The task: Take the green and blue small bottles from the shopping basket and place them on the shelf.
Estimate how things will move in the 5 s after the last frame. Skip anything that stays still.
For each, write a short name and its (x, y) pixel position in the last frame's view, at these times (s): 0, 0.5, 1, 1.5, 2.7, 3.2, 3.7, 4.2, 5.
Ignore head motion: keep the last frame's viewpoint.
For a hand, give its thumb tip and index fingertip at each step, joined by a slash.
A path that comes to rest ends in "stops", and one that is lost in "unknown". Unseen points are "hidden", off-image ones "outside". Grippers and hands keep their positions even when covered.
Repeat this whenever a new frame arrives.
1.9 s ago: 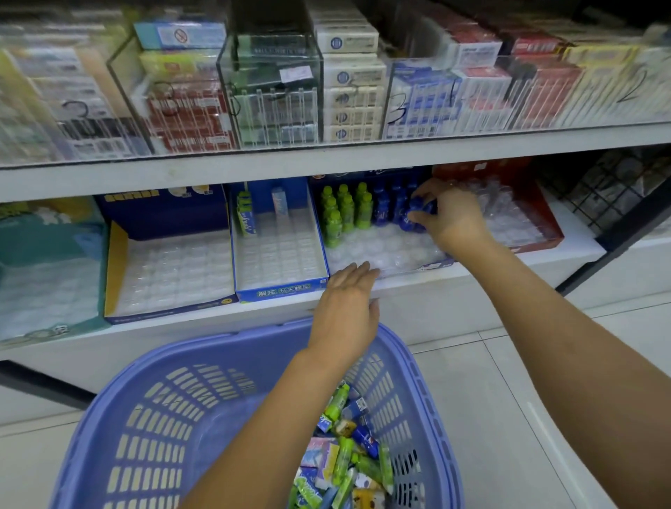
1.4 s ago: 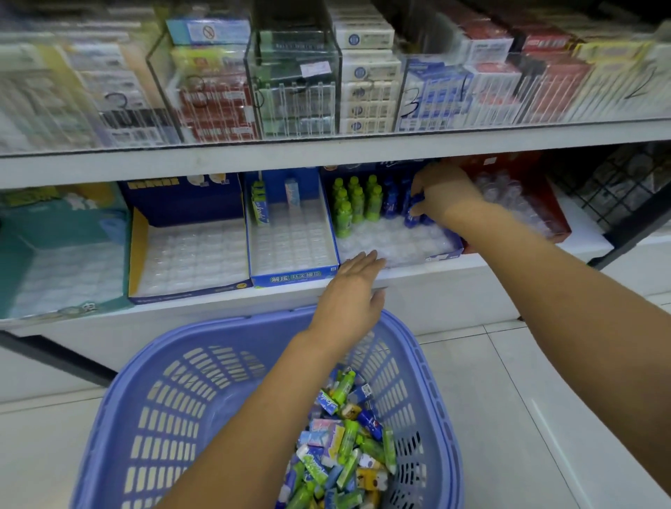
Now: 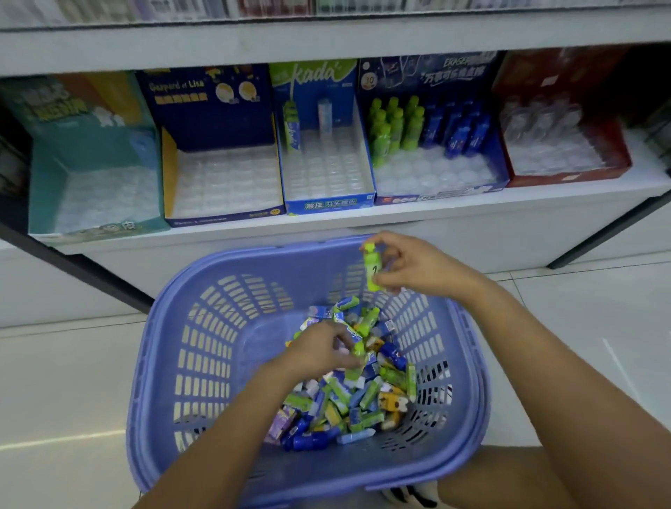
small green bottle: (372, 267) (400, 142) stops
small green bottle: (356, 345) (353, 251) (377, 207) (427, 133) (418, 143) stops
small blue bottle: (393, 356) (393, 356) (393, 356) (393, 356) hidden (364, 321) (407, 222) (440, 136) (441, 136)
small blue bottle: hidden hidden hidden hidden hidden hidden (323, 310) (373, 259) (386, 227)
left hand: (366, 362)/(351, 352) (353, 240)/(353, 241) (383, 218)/(380, 197) (420, 212)/(410, 177) (300, 348)/(307, 342) (324, 356)/(312, 328) (334, 319)/(328, 322) (381, 258)/(394, 235) (382, 218)/(398, 211)
right hand: (374, 280)/(363, 256) (396, 142)/(401, 119) (401, 151)/(409, 137) (422, 136)/(430, 115) (393, 353)/(389, 358) (357, 321)/(367, 328) (399, 220)/(399, 214) (438, 134)/(442, 114) (435, 148)/(438, 118)

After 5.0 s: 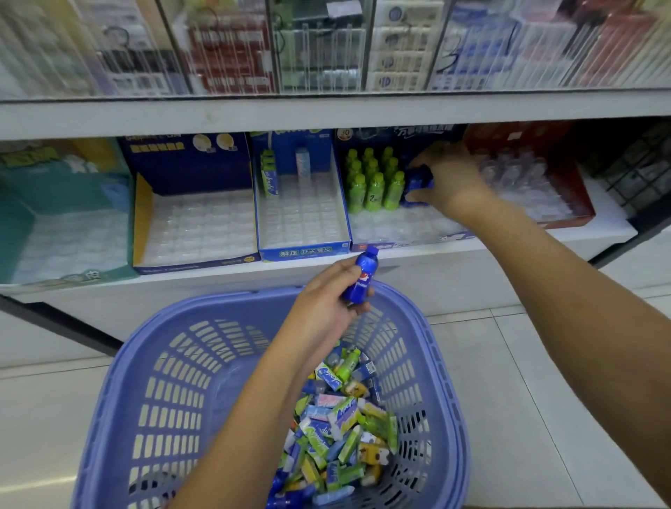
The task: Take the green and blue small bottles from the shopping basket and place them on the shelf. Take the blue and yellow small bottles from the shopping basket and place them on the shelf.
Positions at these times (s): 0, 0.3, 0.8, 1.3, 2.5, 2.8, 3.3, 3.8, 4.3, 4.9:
small blue bottle: (361, 277) (392, 232) (459, 198) stops
blue mini carton with clear cap: hidden hidden hidden hidden (337, 344) (258, 254) (179, 183) (246, 183) (236, 183) hidden
blue mini carton with clear cap: hidden hidden hidden hidden (290, 350) (208, 290) (111, 262) (177, 255) (168, 252) (219, 180)
left hand: (356, 269)/(372, 263) (396, 234)/(392, 220) (399, 265)/(397, 221) (355, 305)/(360, 281) (296, 357)/(286, 366) (210, 281)/(228, 284) (120, 262)/(115, 247) (181, 256)/(174, 238) (177, 251)/(168, 233) (221, 253)/(209, 225)
right hand: (410, 195)/(413, 166) (398, 226)/(395, 223) (457, 192)/(463, 183) (398, 246)/(409, 236) (327, 350)/(339, 354) (256, 254)/(255, 236) (176, 175)/(176, 166) (250, 172)/(248, 166) (237, 163)/(229, 169) (215, 167)/(217, 159)

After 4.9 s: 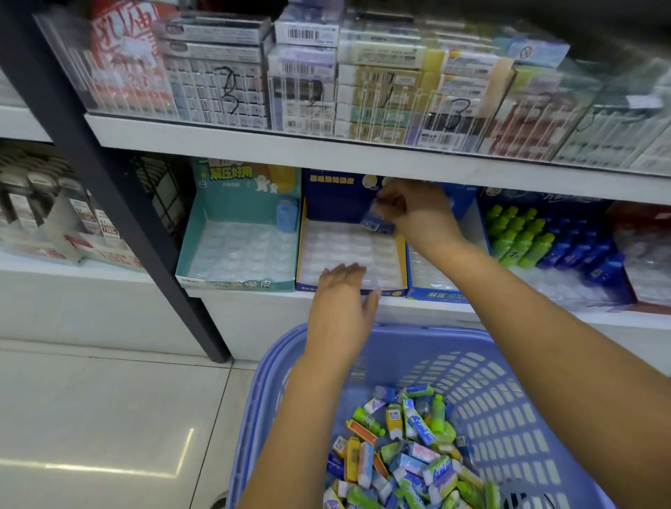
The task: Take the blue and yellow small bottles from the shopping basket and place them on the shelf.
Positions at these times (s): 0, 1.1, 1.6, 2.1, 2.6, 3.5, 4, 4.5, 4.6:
blue mini carton with clear cap: (377, 215) (364, 219) stops
green Kada eraser pack: hidden (421, 424) (416, 405) (476, 261) (420, 227) stops
yellow mini carton with white cap: hidden (399, 424) (397, 414) (435, 359) (419, 287) (383, 218) (343, 218) stops
left hand: (375, 283)/(362, 255) (383, 407)/(382, 398) (400, 420)/(389, 415) (436, 355)/(440, 360) (423, 291)/(429, 284) (367, 282)/(353, 250) (363, 296)/(353, 259) (389, 375)/(380, 394) (391, 425)/(388, 434)
right hand: (379, 204)/(378, 196) (428, 402)/(430, 398) (415, 422)/(439, 422) (481, 266)/(490, 251) (423, 223)/(424, 216) (382, 212)/(388, 200) (348, 208)/(352, 206) (402, 358)/(409, 353) (424, 422)/(417, 404)

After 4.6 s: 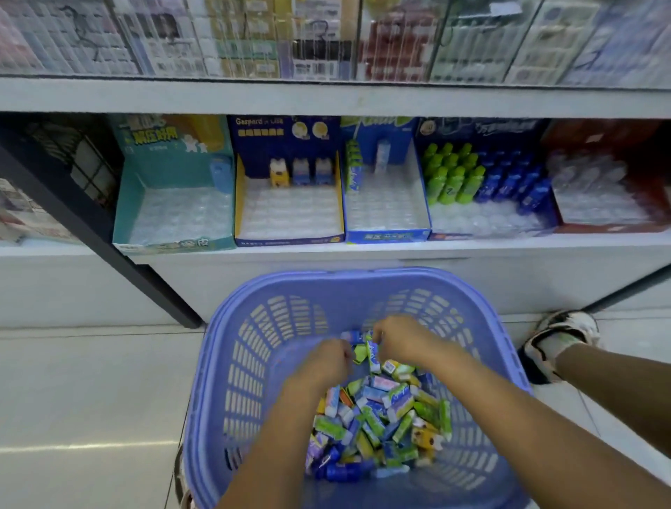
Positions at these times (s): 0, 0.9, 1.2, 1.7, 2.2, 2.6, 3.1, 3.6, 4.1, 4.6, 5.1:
pale blue and pink eraser pack: hidden (384, 390) (413, 319) (418, 229) (388, 156) (385, 150) (383, 163) (384, 162) stops
pale blue and pink eraser pack: hidden (370, 373) (389, 306) (392, 217) (358, 208) (357, 206) (358, 208) (368, 182) (385, 170) stops
left hand: (350, 361)/(348, 369) (373, 387)/(363, 391) (392, 305)/(398, 309) (398, 218)/(405, 227) (361, 208)/(369, 209) (357, 205)/(366, 205) (358, 207)/(365, 204) (365, 193)/(373, 185) (393, 235)/(387, 206) (378, 300)/(381, 311) (363, 355)/(363, 365)
right hand: (377, 355)/(373, 341) (373, 385)/(376, 369) (394, 299)/(410, 304) (433, 216)/(419, 215) (393, 148)/(392, 141) (386, 139)/(390, 135) (382, 153)/(378, 146) (379, 174)/(382, 163) (390, 159)/(391, 156) (389, 272)/(390, 236) (394, 386)/(394, 378)

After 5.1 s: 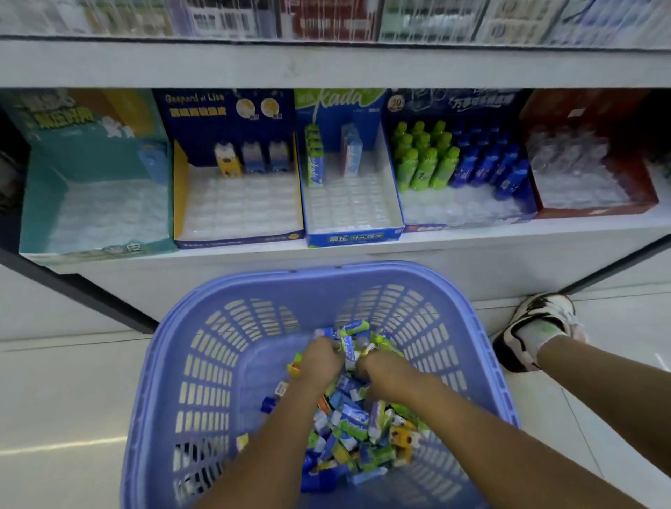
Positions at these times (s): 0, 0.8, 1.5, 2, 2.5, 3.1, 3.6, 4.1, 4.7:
green Kada eraser pack: hidden (379, 295) (321, 162) (315, 173) stops
green Kada eraser pack: (349, 352) (359, 316) (339, 226) (335, 228) (322, 207) (317, 185) stops
blue mini carton with clear cap: hidden hidden hidden hidden hidden hidden hidden (355, 388) (345, 331)
left hand: (337, 354)/(337, 365) (367, 319)/(363, 323) (345, 225)/(350, 222) (342, 226)/(350, 222) (327, 211)/(333, 203) (336, 233)/(335, 213) (340, 373)/(336, 376) (273, 374)/(268, 371) (283, 389)/(268, 388)
right hand: (369, 386)/(369, 377) (381, 292)/(367, 297) (321, 154)/(325, 141) (319, 168)/(323, 159) (319, 203)/(322, 195) (319, 178)/(322, 171) (358, 361)/(348, 349) (358, 395)/(355, 387) (341, 334)/(339, 332)

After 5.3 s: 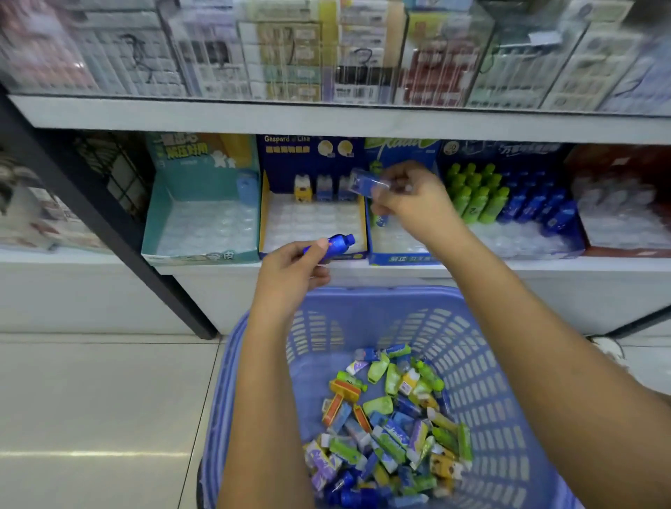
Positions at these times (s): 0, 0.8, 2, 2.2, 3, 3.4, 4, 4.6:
blue mini carton with clear cap: (368, 185) (348, 196) stops
small blue bottle: (331, 247) (303, 242) (570, 203) (549, 211) (540, 219) stops
yellow mini carton with white cap: (409, 382) (409, 382) (409, 382) (409, 382) (409, 382) hidden hidden (427, 363)
left hand: (322, 240)/(328, 247) (295, 236)/(297, 238) (522, 270)/(509, 228) (507, 284)/(499, 235) (495, 283)/(497, 266) (373, 404)/(372, 388) (379, 409)/(374, 412) (393, 391)/(393, 369)
right hand: (374, 190)/(378, 181) (348, 184)/(344, 181) (558, 203)/(570, 191) (550, 212)/(556, 198) (521, 231)/(530, 213) (426, 390)/(407, 365) (419, 388)/(403, 373) (429, 356)/(422, 352)

